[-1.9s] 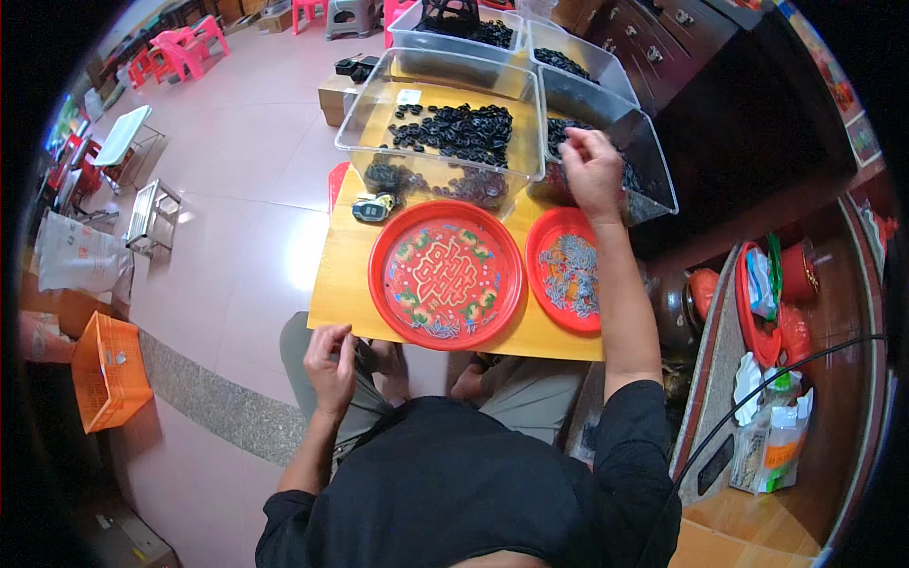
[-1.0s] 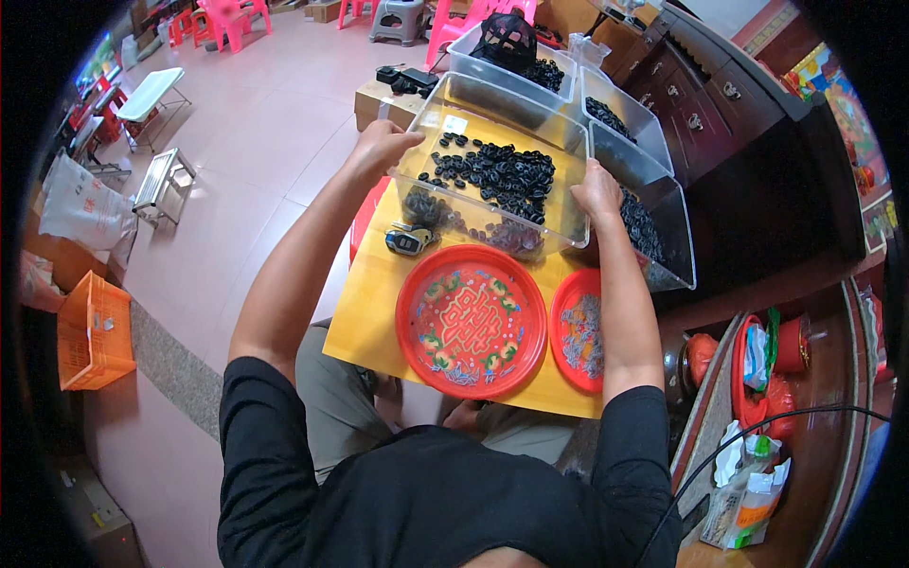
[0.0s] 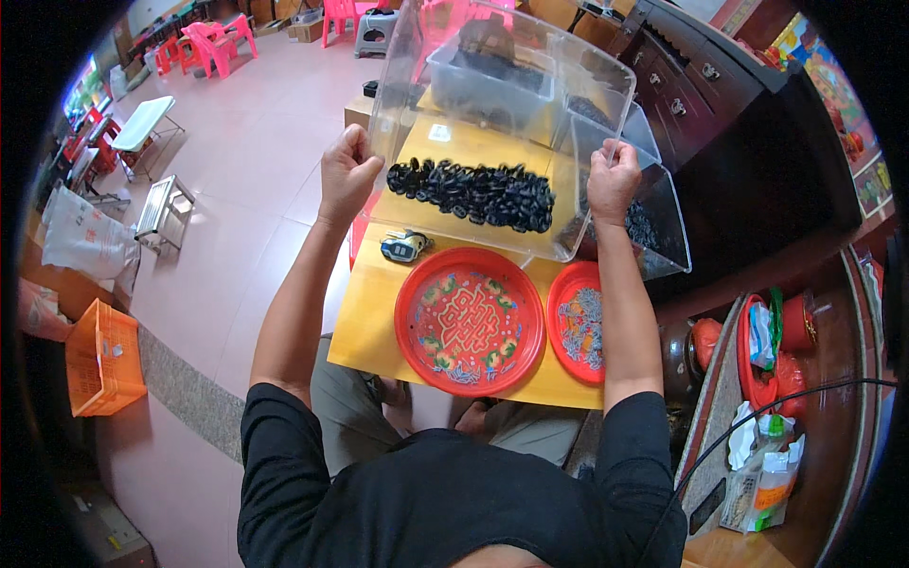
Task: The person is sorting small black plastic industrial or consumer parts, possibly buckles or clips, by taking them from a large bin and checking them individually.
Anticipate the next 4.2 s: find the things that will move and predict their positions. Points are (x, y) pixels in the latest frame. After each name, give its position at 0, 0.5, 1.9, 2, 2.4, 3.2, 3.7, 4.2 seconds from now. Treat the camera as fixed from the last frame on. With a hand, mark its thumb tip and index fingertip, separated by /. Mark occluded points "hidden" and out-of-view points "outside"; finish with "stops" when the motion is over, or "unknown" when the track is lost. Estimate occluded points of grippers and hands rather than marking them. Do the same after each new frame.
clear plastic bin with white label: (497, 131) (509, 176) (531, 202) (532, 198) (537, 199) (495, 168) (469, 130) (480, 145)
pile of black plastic buckle parts: (476, 193) (479, 221) (473, 313) stops
left hand: (377, 158)/(359, 162) (389, 189)/(366, 214) (374, 194)/(360, 209) (378, 196)/(356, 215) (369, 222)/(346, 242) (336, 187)/(328, 213) (372, 142)/(365, 165) (391, 139)/(378, 148)
right hand: (600, 153)/(606, 147) (604, 209)/(617, 206) (582, 280)/(587, 291) (580, 280)/(586, 293) (584, 282)/(589, 286) (595, 234)/(606, 243) (589, 252)/(602, 240) (604, 286)/(612, 279)

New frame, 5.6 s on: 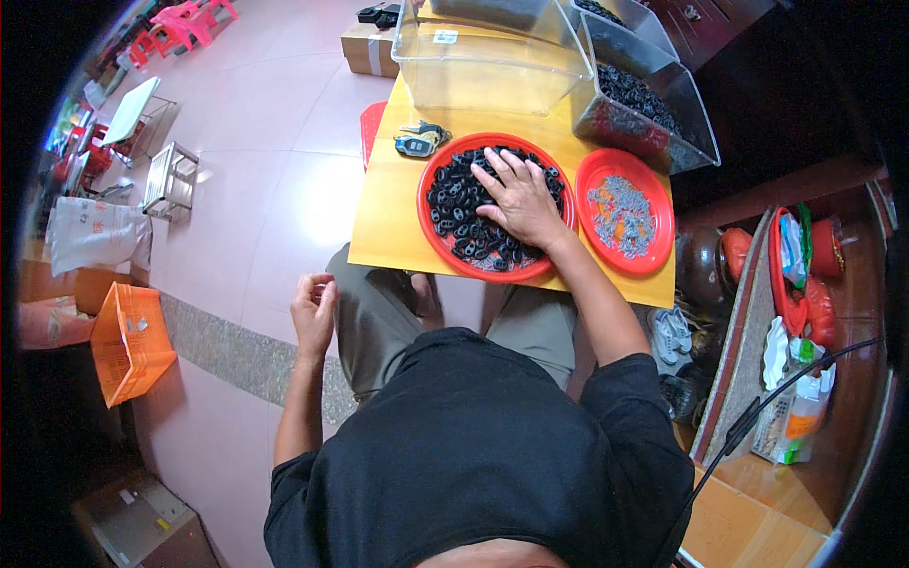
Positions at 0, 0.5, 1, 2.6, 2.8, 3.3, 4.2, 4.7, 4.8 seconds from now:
left hand: (330, 282)/(331, 278) (419, 283)/(417, 278) (447, 248)/(439, 242) (493, 249)/(491, 249) (494, 249)/(488, 248) (487, 248)/(485, 243) (508, 237)/(507, 244) stops
right hand: (481, 212)/(477, 167) (498, 250)/(492, 202) (537, 215)/(544, 189) (516, 243)/(520, 246) (515, 245)/(519, 248) (510, 246)/(517, 243) (525, 238)/(524, 244) stops

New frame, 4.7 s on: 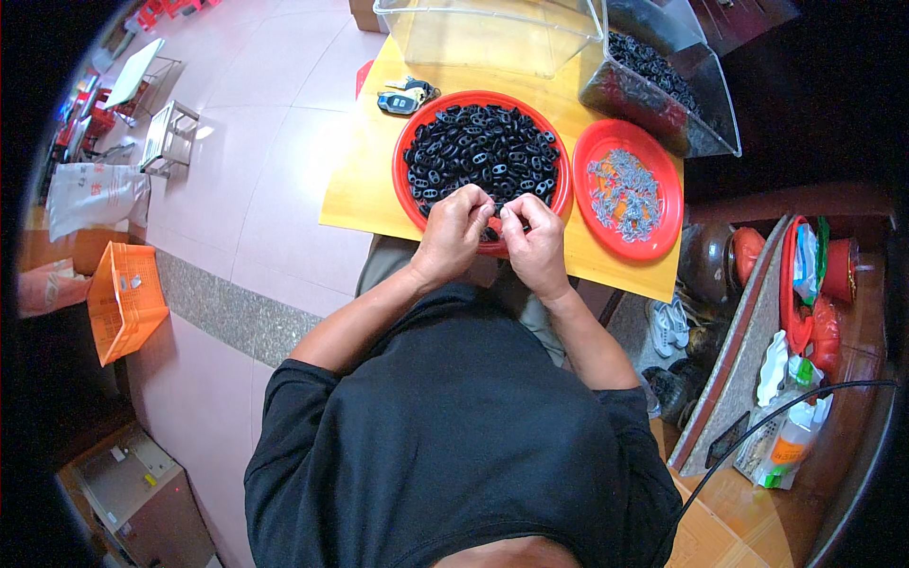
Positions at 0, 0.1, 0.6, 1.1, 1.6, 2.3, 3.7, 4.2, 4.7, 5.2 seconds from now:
small black plastic buckle: (498, 214) (501, 214) (504, 212) (530, 219) (534, 219) (516, 196) (507, 212) stops
black oval buckle half: hidden hidden hidden hidden hidden (496, 181) (499, 199) stops
left hand: (490, 205)/(486, 207) (490, 202)/(487, 208) (490, 207)/(486, 211) (459, 180)/(455, 177) (475, 160)/(468, 158) (494, 184)/(485, 177) (488, 194)/(492, 200) (491, 199)/(493, 204) (494, 201)/(495, 208) (497, 207)/(496, 215)
right hand: (508, 210)/(510, 215) (511, 209)/(512, 215) (525, 200)/(509, 206) (533, 204)/(530, 204) (537, 205)/(535, 206) (523, 189)/(521, 189) (517, 204)/(515, 203) (515, 207)/(514, 208) unknown

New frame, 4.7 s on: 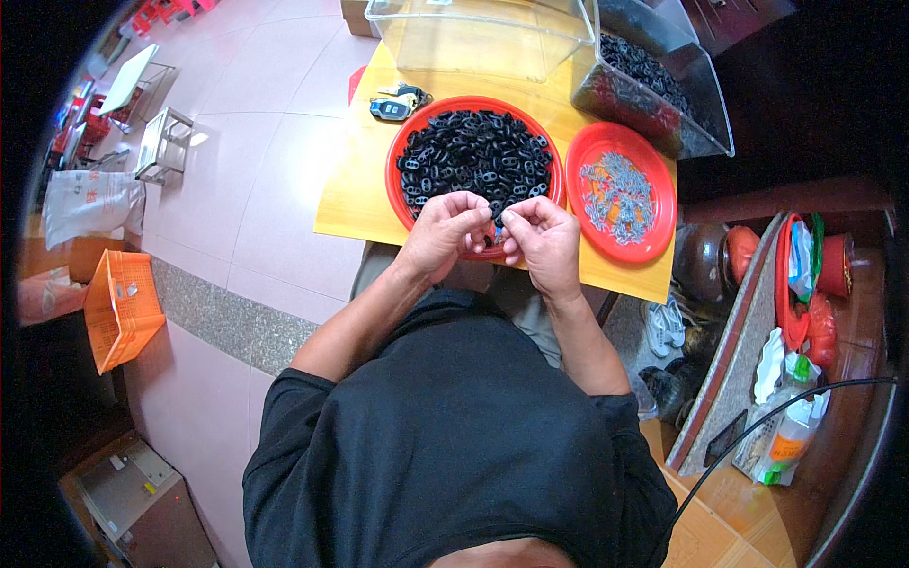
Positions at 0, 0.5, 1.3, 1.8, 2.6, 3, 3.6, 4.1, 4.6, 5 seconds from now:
small black plastic buckle: (499, 219) (497, 216) (501, 247) (642, 106) hidden hidden hidden hidden hidden hidden
left hand: (487, 207)/(489, 214) (491, 213)/(489, 221) (496, 241)/(494, 249) (452, 189)/(449, 188) (440, 195)/(429, 191) (442, 209)/(431, 204) (432, 189)/(431, 184) (451, 225)/(449, 223) (466, 230)/(464, 226) (470, 230)/(468, 227)

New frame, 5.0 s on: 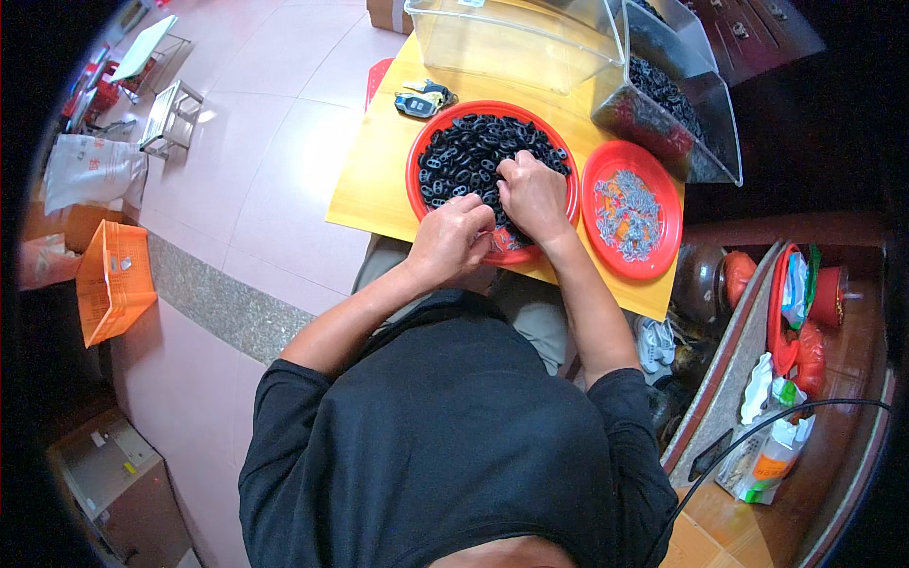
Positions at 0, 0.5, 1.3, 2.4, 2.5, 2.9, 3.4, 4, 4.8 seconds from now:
small black plastic buckle: hidden hidden (499, 222) hidden hidden (501, 250) (505, 239) (506, 252) (535, 248)
left hand: (485, 234)/(484, 230) (481, 231)/(479, 227) (485, 207)/(490, 210) (501, 240)/(496, 244) (501, 243)/(497, 244) (495, 242)/(498, 245) (495, 234)/(496, 236) (500, 251)/(497, 252) (486, 203)/(486, 193)
right hand: (505, 181)/(510, 178) (497, 180)/(505, 179) (506, 224)/(508, 227) (501, 254)/(513, 260) (500, 253)/(511, 258) (507, 251)/(516, 257) (513, 236)/(508, 236) (511, 251)/(511, 260) (541, 241)/(539, 246)

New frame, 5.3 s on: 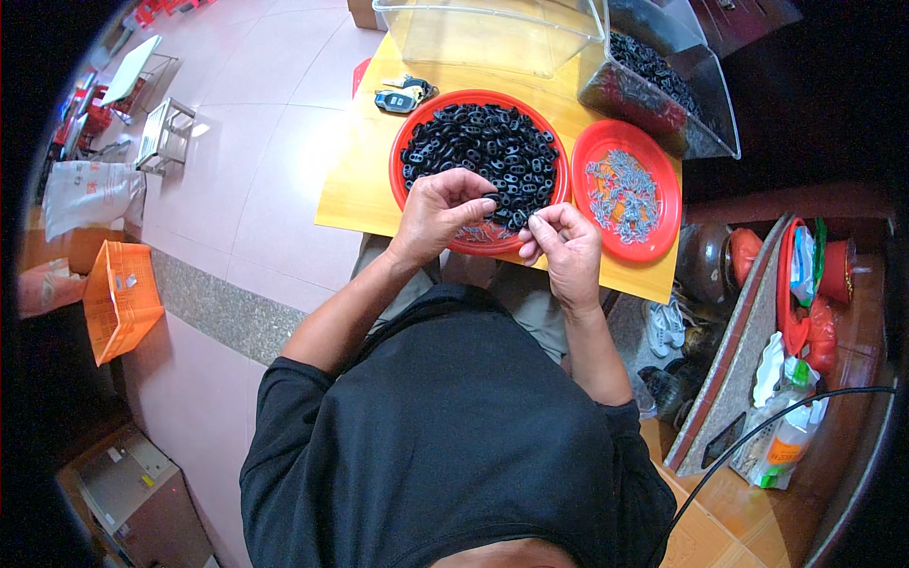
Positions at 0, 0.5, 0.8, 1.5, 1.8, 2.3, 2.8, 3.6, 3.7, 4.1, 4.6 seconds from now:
small black plastic buckle: (524, 227) (516, 198) (517, 201) (513, 223) (509, 224) (506, 224) (503, 218) (508, 235) (508, 234) (512, 233) (510, 243)
black oval buckle half: (494, 197) (505, 199) (504, 200) (501, 209) (502, 212) (501, 216) (500, 213) hidden hidden hidden hidden
left hand: (492, 203)/(491, 194) (498, 202)/(504, 193) (496, 197)/(503, 184) (489, 214)/(496, 200) (492, 217)/(498, 204) (491, 219)/(497, 208) (493, 215)/(500, 208) (500, 231)/(488, 208) (500, 233)/(487, 210) (507, 225)/(486, 204) (507, 240)/(478, 213)
right hand: (534, 218)/(532, 221) (530, 192)/(523, 196) (530, 197)/(523, 200) (521, 217)/(523, 225) (516, 218)/(519, 225) (513, 218)/(514, 225) (509, 218)/(511, 224) (504, 240)/(502, 220) (504, 240)/(503, 219) (500, 249)/(508, 219) (501, 257)/(506, 230)

